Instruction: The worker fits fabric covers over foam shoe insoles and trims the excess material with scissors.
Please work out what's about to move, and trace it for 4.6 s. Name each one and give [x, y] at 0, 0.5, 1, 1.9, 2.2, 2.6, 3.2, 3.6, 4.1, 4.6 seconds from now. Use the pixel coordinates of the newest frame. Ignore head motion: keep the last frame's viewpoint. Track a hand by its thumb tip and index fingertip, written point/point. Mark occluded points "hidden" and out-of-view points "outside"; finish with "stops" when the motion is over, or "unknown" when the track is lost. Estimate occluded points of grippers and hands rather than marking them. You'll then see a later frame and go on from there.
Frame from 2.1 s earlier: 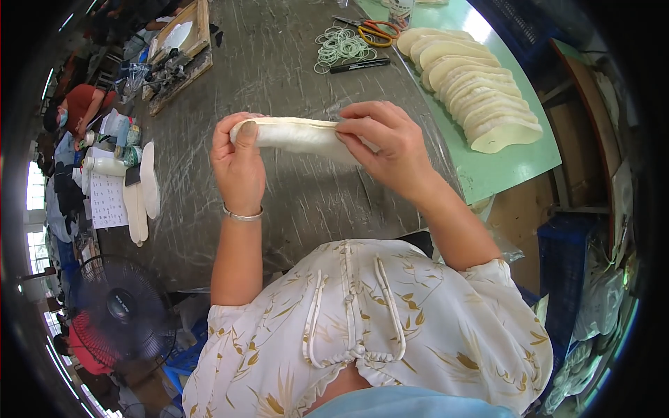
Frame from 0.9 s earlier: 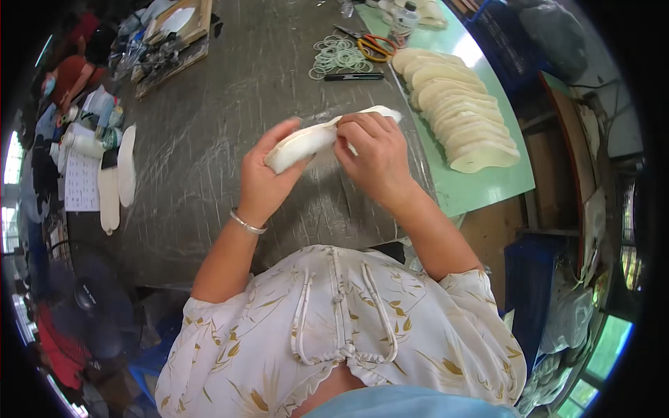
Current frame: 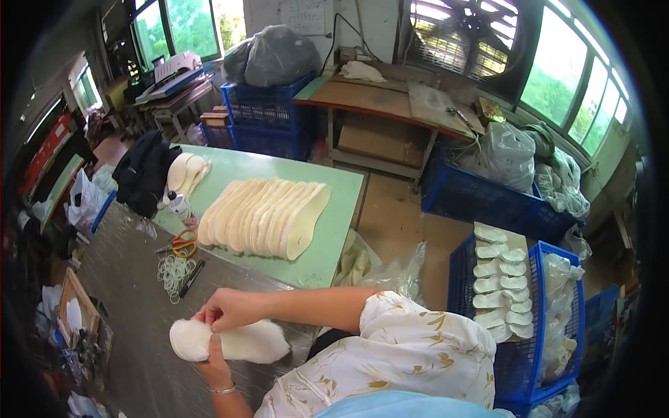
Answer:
pair of white fleece insoles: [228, 341] [219, 336] [219, 354] [221, 367] [224, 362] [199, 373] [209, 372] [212, 378] [208, 379] [207, 375]
left hand: [211, 340]/[195, 318] [218, 338]/[203, 325] [208, 350]/[195, 336] [216, 362]/[198, 342] [216, 362]/[205, 348] [199, 383]/[186, 369] [206, 386]/[195, 366] [202, 391]/[191, 373] [192, 393]/[184, 378] [193, 389]/[184, 374]
right hand: [216, 331]/[215, 330] [220, 331]/[215, 326] [215, 336]/[212, 329] [217, 355]/[217, 349] [217, 350]/[216, 348] [201, 366]/[195, 363] [206, 365]/[203, 364] [211, 368]/[211, 365] [223, 370]/[207, 356] [219, 359]/[215, 355]

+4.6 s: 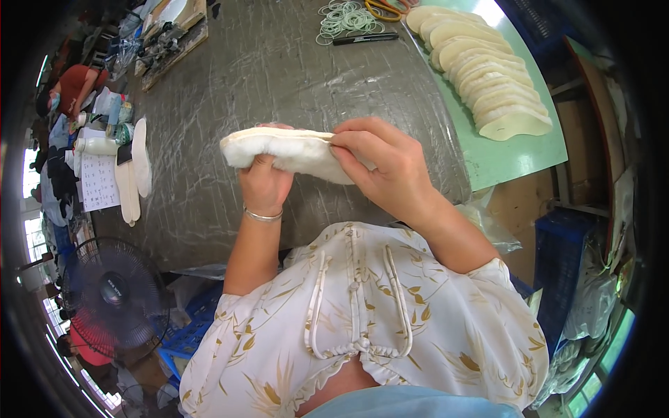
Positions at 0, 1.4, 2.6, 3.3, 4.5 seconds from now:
pair of white fleece insoles: [301, 153] [339, 127] [303, 144] [328, 137] [421, 129]
left hand: [263, 153]/[267, 126] [346, 137]/[351, 130] [274, 130]/[291, 111] [292, 97]/[315, 90] [429, 79]/[426, 71]
right hand: [340, 150]/[343, 143] [361, 117]/[365, 116] [319, 129]/[322, 127] [336, 82]/[334, 98] [445, 85]/[434, 91]

